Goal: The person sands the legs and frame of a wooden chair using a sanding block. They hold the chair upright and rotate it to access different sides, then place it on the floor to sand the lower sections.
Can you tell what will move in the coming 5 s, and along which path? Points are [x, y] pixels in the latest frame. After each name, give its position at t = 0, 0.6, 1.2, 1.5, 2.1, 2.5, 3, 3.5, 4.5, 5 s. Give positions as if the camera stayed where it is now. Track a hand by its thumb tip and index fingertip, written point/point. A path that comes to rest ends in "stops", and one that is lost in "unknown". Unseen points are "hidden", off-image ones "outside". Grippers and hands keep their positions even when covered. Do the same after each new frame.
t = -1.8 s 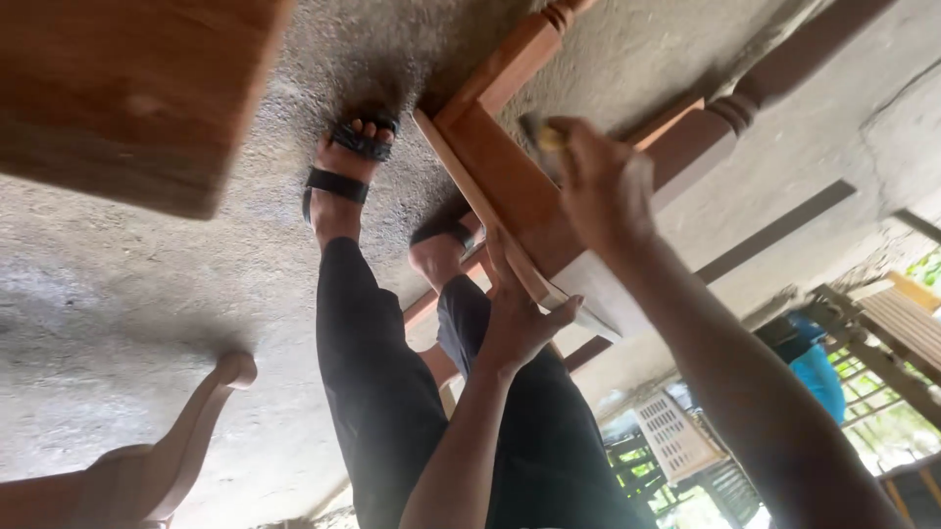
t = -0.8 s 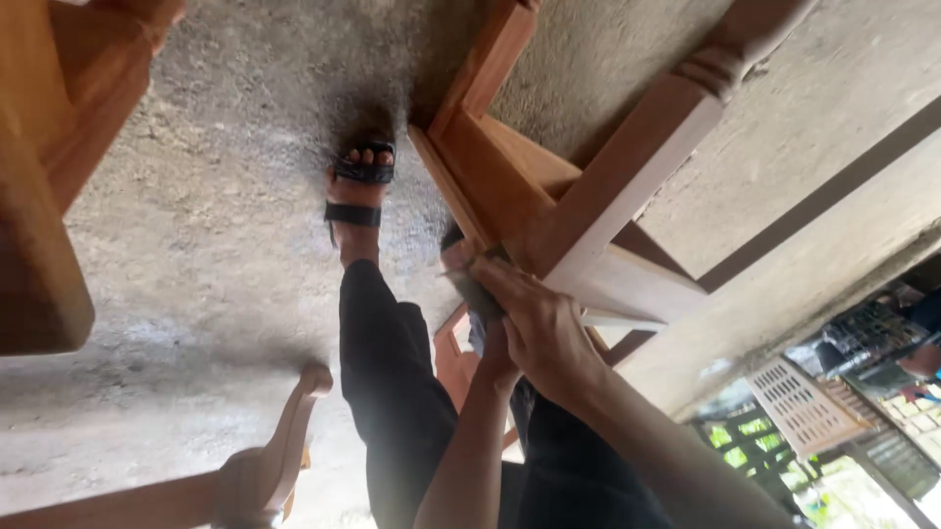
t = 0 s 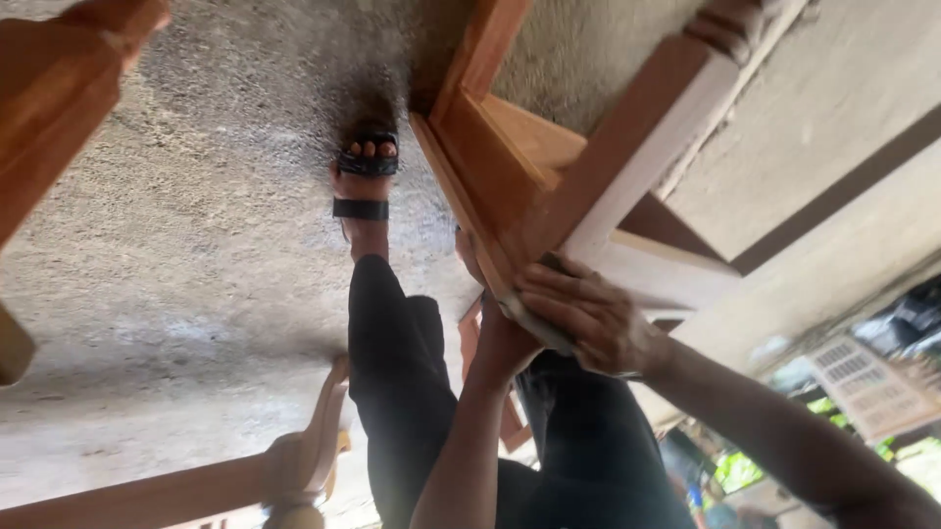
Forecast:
wooden chair with turned legs: [573, 228] [658, 201] [621, 208] [633, 247] [782, 244] [809, 228] [777, 227] [717, 239] [804, 265] [917, 334]
sandpaper sanding block: [540, 306] [569, 302] [559, 295] [617, 185] [697, 144] [800, 21] [790, 157] [755, 28] [757, 279] [787, 350]
left hand: [573, 310]/[554, 273] [493, 245]/[584, 255] [524, 265]/[552, 266] [568, 323]/[548, 280] [565, 179]/[500, 126] [612, 90]/[600, 134] [597, 107]/[555, 122] [548, 118]/[510, 91] [687, 97]/[600, 124] [830, 178]/[698, 141]
right hand: [547, 324]/[531, 291] [571, 304]/[549, 293] [558, 299]/[539, 275] [603, 188]/[604, 160] [679, 173]/[708, 131] [769, 85]/[804, 28] [792, 160]/[804, 117] [737, 89]/[736, 47] [741, 291]/[763, 271] [769, 369]/[802, 340]

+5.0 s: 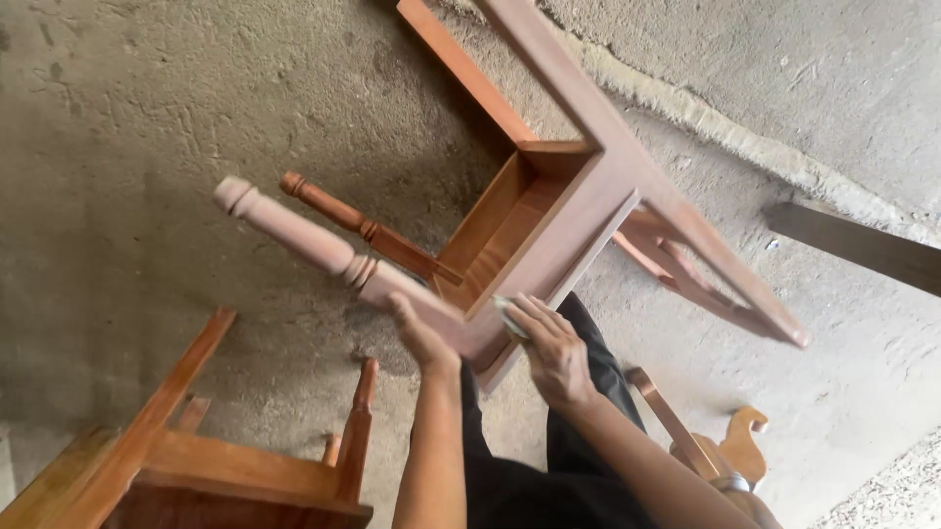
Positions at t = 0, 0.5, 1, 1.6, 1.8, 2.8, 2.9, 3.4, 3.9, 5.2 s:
wooden chair with turned legs: [544, 228] [689, 170] [651, 175] [630, 149] [653, 134] [617, 215] [618, 224] [670, 220] [687, 244] [589, 264]
sandpaper sanding block: [513, 317] [613, 197] [703, 65] outside outside [595, 54] [595, 68] [625, 256] [629, 296] [633, 223]
left hand: [390, 298]/[399, 292] [539, 208]/[532, 211] [446, 208]/[437, 207] [470, 210]/[460, 218] [477, 207]/[459, 212] [478, 297]/[448, 293] [480, 303]/[462, 303] [502, 290]/[479, 280] [493, 280]/[475, 296] [528, 376]/[516, 340]
right hand: [528, 328]/[515, 302] [611, 214]/[606, 190] [707, 73]/[683, 89] outside outside [600, 61]/[599, 77] [607, 61]/[602, 72] [626, 265]/[639, 236] [632, 292]/[648, 267] [619, 246]/[633, 220]

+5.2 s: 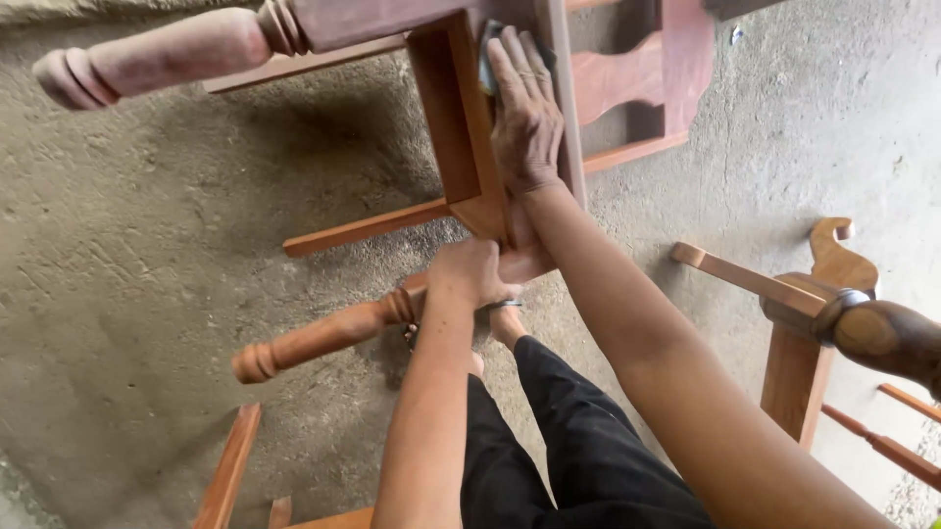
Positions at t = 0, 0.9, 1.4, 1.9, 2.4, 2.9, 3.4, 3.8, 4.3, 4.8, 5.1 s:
wooden chair with turned legs: [470, 125] [474, 118] [471, 118] [482, 120] [476, 116] [469, 106] [472, 145] [457, 137] [467, 145] [469, 133] [469, 136]
sandpaper sanding block: [500, 56] [499, 167] [492, 135] [496, 159] [496, 132] [494, 122] [543, 204] [523, 121] [514, 48] outside [537, 186]
left hand: [517, 299]/[487, 271] [359, 251]/[351, 286] [353, 266]/[354, 296] [350, 262]/[351, 287] stops
right hand: [508, 95]/[496, 51] [507, 171]/[491, 135] [497, 134]/[485, 101] [506, 150]/[490, 115] [502, 134]/[493, 99] [506, 137]/[490, 98] [534, 196]/[519, 175] [529, 124]/[507, 82] [526, 54]/[496, 13] outside [541, 193]/[517, 177]

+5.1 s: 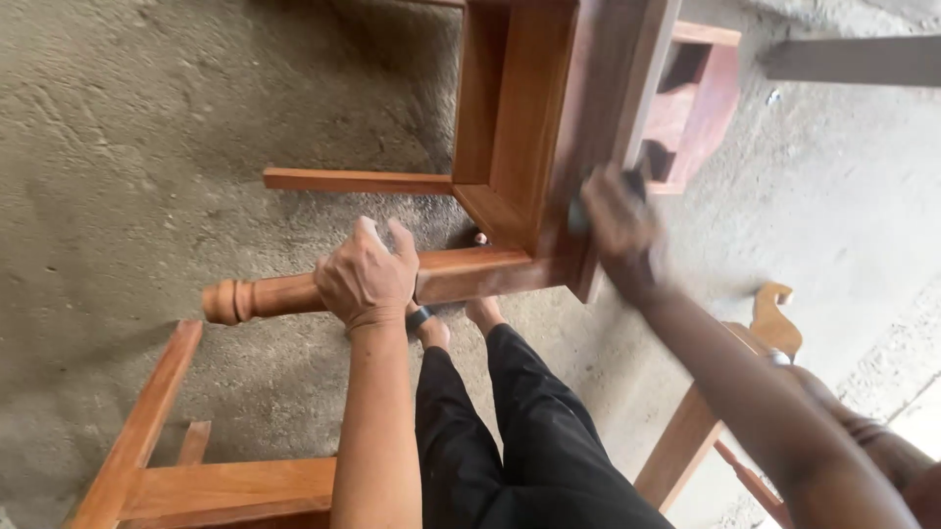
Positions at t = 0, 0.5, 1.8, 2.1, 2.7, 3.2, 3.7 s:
sandpaper sanding block: [606, 198] [589, 246] [639, 149] outside [608, 263] [604, 286] [585, 278]
left hand: [389, 223]/[376, 245] [392, 221]/[379, 241] [407, 222]/[390, 238] [406, 220]/[385, 234] [405, 220]/[386, 235] [410, 210]/[391, 222] [399, 212]/[381, 223]
right hand: [607, 206]/[590, 183] [601, 250]/[584, 227] [643, 166]/[653, 120] [678, 10]/outside [602, 265]/[603, 239] [603, 285]/[596, 264] [579, 308]/[580, 282]

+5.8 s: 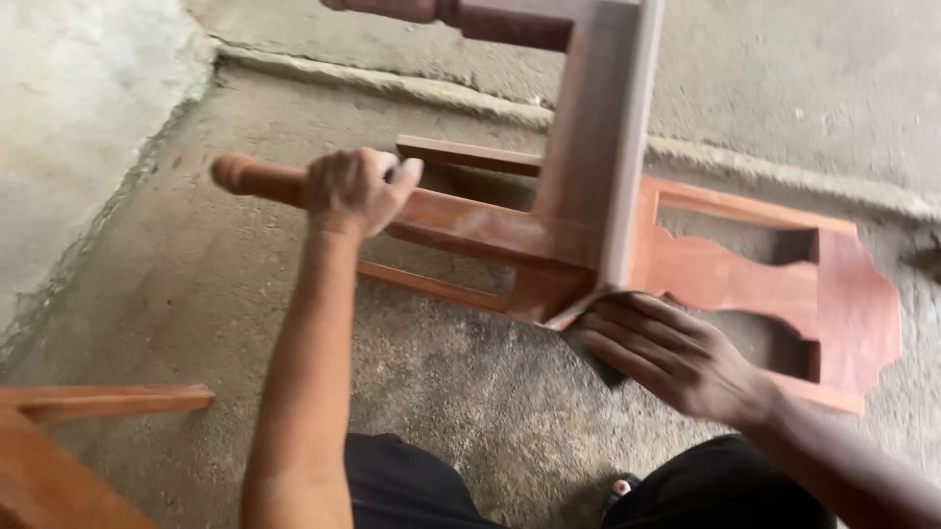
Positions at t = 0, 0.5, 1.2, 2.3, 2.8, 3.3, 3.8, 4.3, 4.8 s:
wooden chair with turned legs: [581, 176] [556, 167] [547, 164] [554, 165] [552, 154] [579, 190] [585, 180] stops
sandpaper sanding block: [600, 338] [404, 202] [453, 213] [387, 192] [383, 197] [471, 234] [533, 264] [501, 238] [541, 241]
left hand: [406, 160]/[389, 187] [281, 123]/[266, 133] [251, 110]/[255, 136] [245, 116]/[252, 143] [242, 110]/[244, 136] [246, 118]/[246, 137] stops
right hand: [617, 343]/[593, 319] [414, 236]/[388, 208] [449, 242]/[423, 221] [393, 226]/[371, 210] [400, 233]/[360, 213] [480, 254]/[463, 229] [512, 260]/[518, 245] [497, 257]/[497, 231] [547, 247]/[551, 219]

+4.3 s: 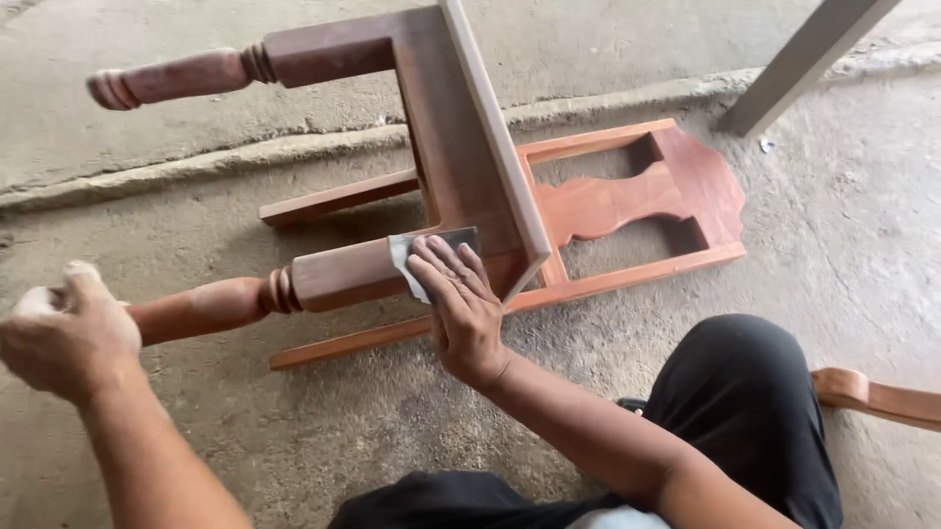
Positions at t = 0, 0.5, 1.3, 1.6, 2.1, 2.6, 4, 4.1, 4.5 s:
wooden chair with turned legs: [470, 176] [469, 176] [447, 195] [444, 170] [480, 186] [485, 171] [486, 153] [488, 132] [479, 145]
sandpaper sanding block: [431, 260] [468, 244] [441, 189] [430, 183] [511, 211] [509, 233] [482, 236] [474, 221] [496, 215]
left hand: [70, 274]/[82, 293] [67, 275]/[79, 290] [67, 271]/[83, 295] [59, 268]/[63, 292] [488, 235]/[472, 198] [508, 228]/[479, 188] [501, 219]/[483, 199] [497, 209]/[479, 197] [514, 212]/[497, 177]
right hand: [436, 280]/[424, 256] [476, 248]/[466, 221] [467, 206]/[459, 184] [452, 194]/[444, 182] [547, 179]/[508, 178] [543, 175]/[526, 176] [506, 283]/[513, 189] [496, 282]/[513, 186] [497, 284]/[511, 191]

